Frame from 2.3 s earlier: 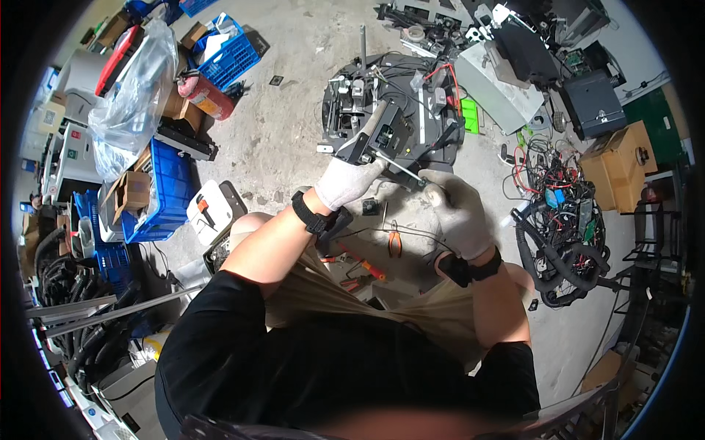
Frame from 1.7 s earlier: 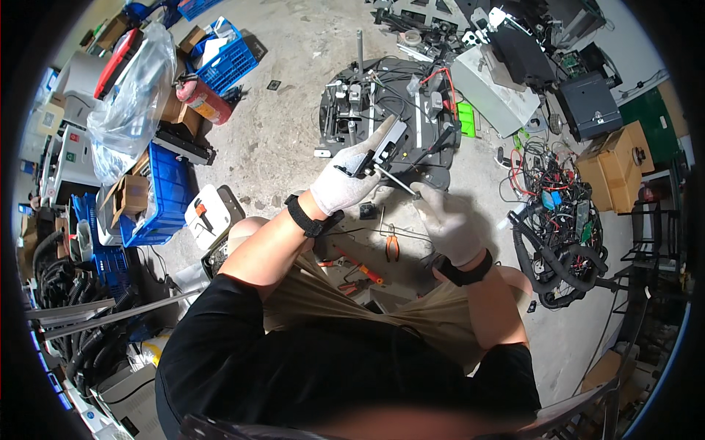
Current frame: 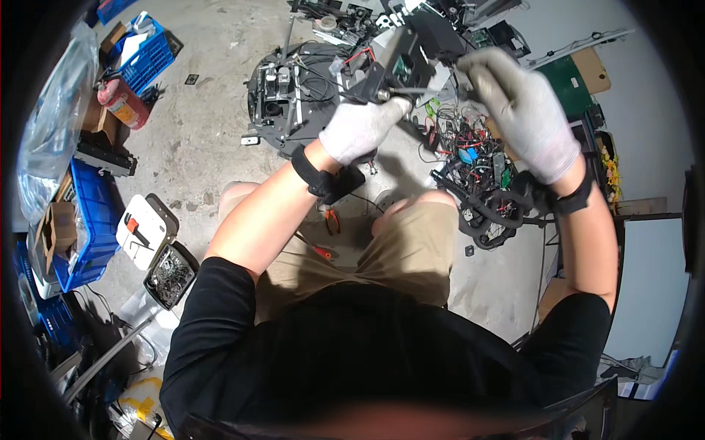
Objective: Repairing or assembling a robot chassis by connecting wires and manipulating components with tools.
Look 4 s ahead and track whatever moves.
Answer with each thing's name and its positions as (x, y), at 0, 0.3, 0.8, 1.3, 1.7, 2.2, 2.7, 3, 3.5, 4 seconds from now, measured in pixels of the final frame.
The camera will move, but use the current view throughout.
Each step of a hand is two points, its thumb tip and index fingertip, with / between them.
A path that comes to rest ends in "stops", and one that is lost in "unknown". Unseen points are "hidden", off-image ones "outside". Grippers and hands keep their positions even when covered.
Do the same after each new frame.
black metal bracket with circuit board: (399, 68) (364, 86) (336, 98) (337, 102) (335, 100) (333, 95) (334, 93) (332, 93) (334, 97) (340, 97)
long screwdriver with black handle: (446, 92) (406, 97) (378, 110) (377, 114) (375, 115) (372, 118) (371, 117) (370, 114) (370, 124) (371, 125)
left hand: (402, 98)/(402, 99) (369, 112)/(370, 108) (336, 117)/(340, 102) (334, 121)/(334, 119) (334, 120)/(336, 117) (332, 116)/(331, 110) (335, 117)/(334, 112) (335, 117)/(334, 93) (335, 122)/(338, 93) (339, 120)/(348, 77)
right hand: (476, 70)/(471, 68) (428, 99)/(429, 87) (395, 118)/(395, 108) (397, 122)/(392, 112) (393, 126)/(391, 111) (384, 128)/(383, 119) (386, 128)/(380, 120) (394, 121)/(380, 120) (383, 131)/(368, 130) (384, 131)/(371, 115)

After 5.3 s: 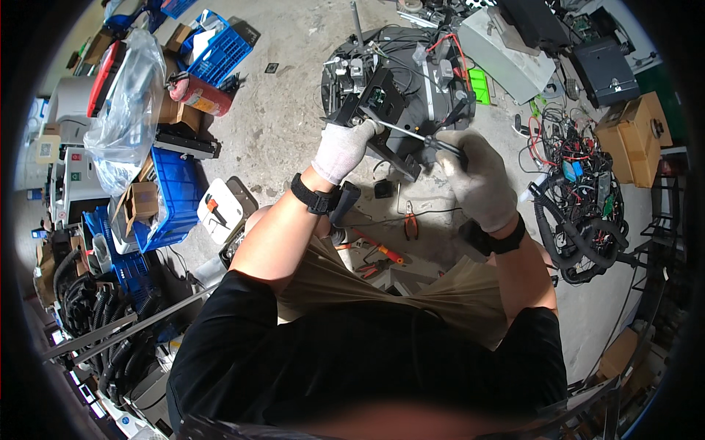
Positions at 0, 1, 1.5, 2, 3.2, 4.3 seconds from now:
black metal bracket with circuit board: (376, 102) (380, 106) (384, 107) (384, 106) (380, 103) (405, 126)
long screwdriver with black handle: (418, 135) (417, 138) (423, 137) (423, 135) (424, 132) (203, 214)
left hand: (376, 125)/(376, 116) (379, 128)/(379, 118) (385, 135)/(385, 126) (381, 131)/(382, 124) (380, 129)/(381, 123) (386, 95)/(389, 93)
right hand: (438, 157)/(442, 142) (440, 161)/(441, 137) (452, 156)/(447, 135) (452, 151)/(452, 128) (446, 151)/(448, 131) (214, 244)/(206, 196)

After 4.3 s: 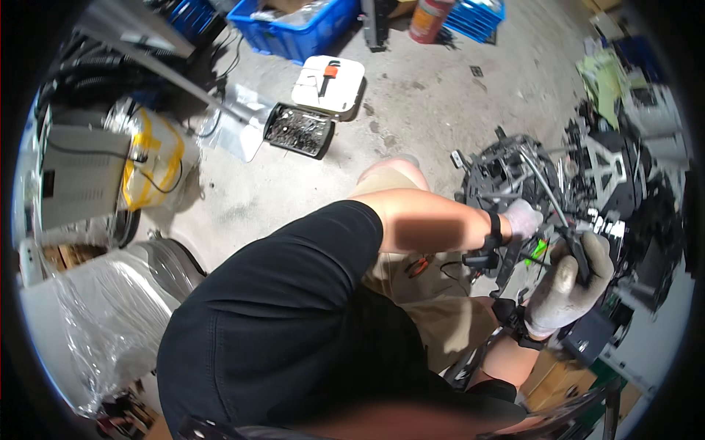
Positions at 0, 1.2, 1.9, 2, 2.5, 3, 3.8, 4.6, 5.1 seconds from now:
black metal bracket with circuit board: (518, 242) (539, 250) (555, 224) (556, 226) (554, 225) (549, 223) stops
long screwdriver with black handle: (561, 216) (589, 285) (554, 281) (552, 281) (553, 275) stops
left hand: (536, 220)/(537, 220) (561, 224)/(560, 226) (542, 229)/(549, 230) (544, 229)/(550, 229) (540, 230)/(547, 230) (536, 232)/(542, 229) stops
right hand: (567, 260)/(586, 237) (588, 299)/(592, 292) (554, 299)/(560, 296) (551, 297)/(558, 293) (552, 290)/(555, 288) (547, 291)/(551, 287) (548, 289)/(560, 278) stops

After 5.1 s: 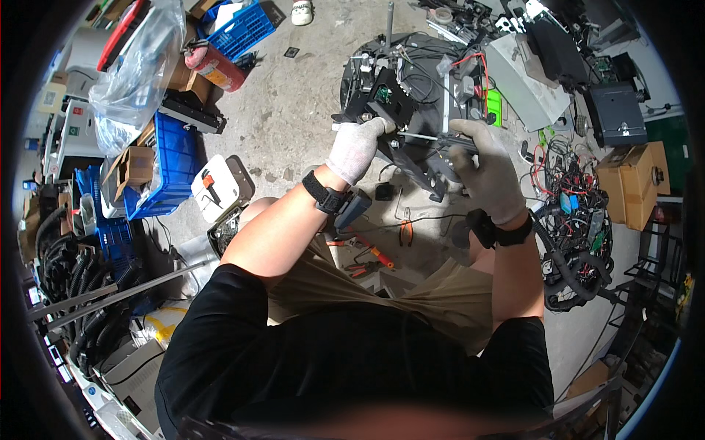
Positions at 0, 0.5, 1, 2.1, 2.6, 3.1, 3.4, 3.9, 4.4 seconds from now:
black metal bracket with circuit board: (387, 104) (387, 104) (387, 102) (412, 140) hidden hidden hidden (376, 93) (393, 95)
long screwdriver with black handle: (435, 139) (437, 138) (453, 136) (473, 99) (159, 212) (180, 159) (442, 32) (487, 116) (487, 134)
left hand: (385, 127)/(390, 121) (389, 122)/(393, 121) (388, 118)/(392, 115) (407, 114)/(410, 119) (379, 89)/(384, 82) (379, 80)/(387, 77) (403, 73)/(407, 65) (358, 111)/(379, 80) (367, 109)/(382, 85)
right hand: (459, 147)/(459, 127) (459, 146)/(459, 130) (468, 145)/(472, 134) (504, 109)/(504, 94) (176, 198)/(155, 189) (185, 168)/(179, 138) (461, 62)/(459, 26) (507, 143)/(513, 126) (495, 144)/(500, 137)

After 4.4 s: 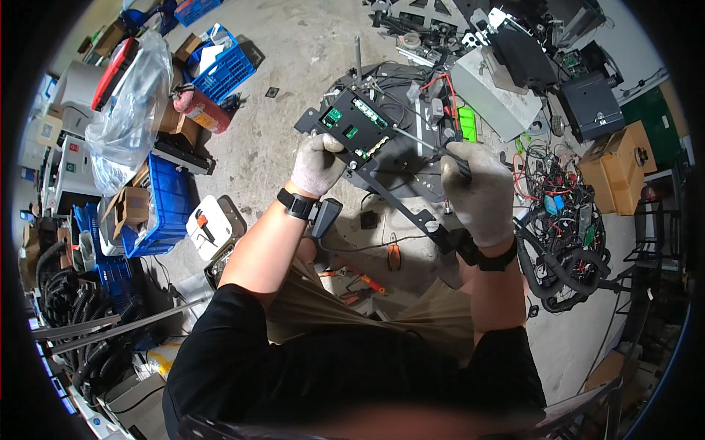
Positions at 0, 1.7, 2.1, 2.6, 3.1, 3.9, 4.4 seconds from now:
black metal bracket with circuit board: (355, 129) (365, 154) (364, 146) (370, 158) (372, 159) (366, 158) (362, 163)
long screwdriver with black handle: (438, 151) (417, 178) (417, 171) (416, 177) (415, 173) (410, 172) (409, 177)
left hand: (333, 144)/(343, 121) (346, 172)/(358, 153) (341, 165)/(360, 138) (360, 177)/(359, 173) (361, 181)/(357, 176) (354, 185)/(353, 180) (350, 185)/(350, 183)
right hand: (447, 159)/(452, 152) (422, 176)/(402, 175) (427, 163)/(408, 181) (416, 181)/(401, 180) (417, 175)/(418, 169) (408, 181)/(397, 191) (408, 178)/(396, 187)

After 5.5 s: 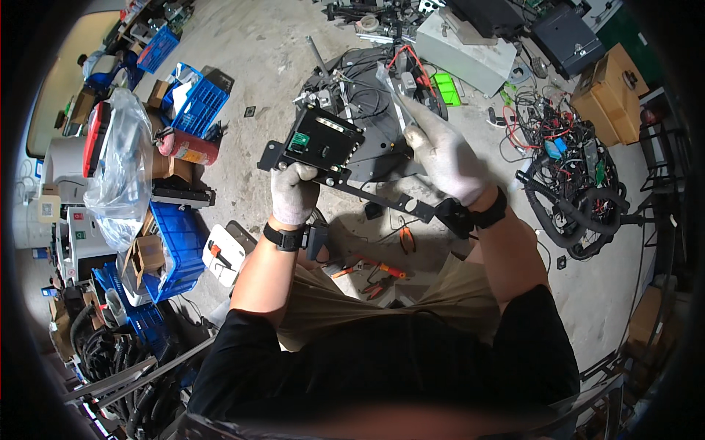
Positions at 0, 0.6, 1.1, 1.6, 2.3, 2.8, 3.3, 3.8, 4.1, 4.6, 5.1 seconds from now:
black metal bracket with circuit board: (323, 144) (326, 149) (332, 153) (348, 160) (343, 165) (341, 157) stops
long screwdriver with black handle: (405, 118) (382, 144) (386, 149) (398, 153) (395, 157) (398, 141) (395, 136) (394, 131) stops
left hand: (311, 172)/(316, 146) (317, 180)/(324, 171) (327, 174)/(327, 174) (338, 183)/(349, 127) (335, 184)/(349, 137) (337, 173)/(339, 123) (329, 184)/(336, 124) (337, 172)/(334, 121) (330, 181)/(333, 122) (332, 181)/(334, 124) (335, 178)/(335, 123)
right hand: (411, 128)/(407, 104) (388, 157)/(377, 159) (394, 156)/(377, 160) (411, 151)/(389, 169) (400, 162)/(390, 169) (422, 134)/(398, 135) (419, 138)/(415, 131) (425, 126)/(416, 117) (423, 130)/(412, 123) (427, 138)/(415, 125) (429, 135)/(418, 118)

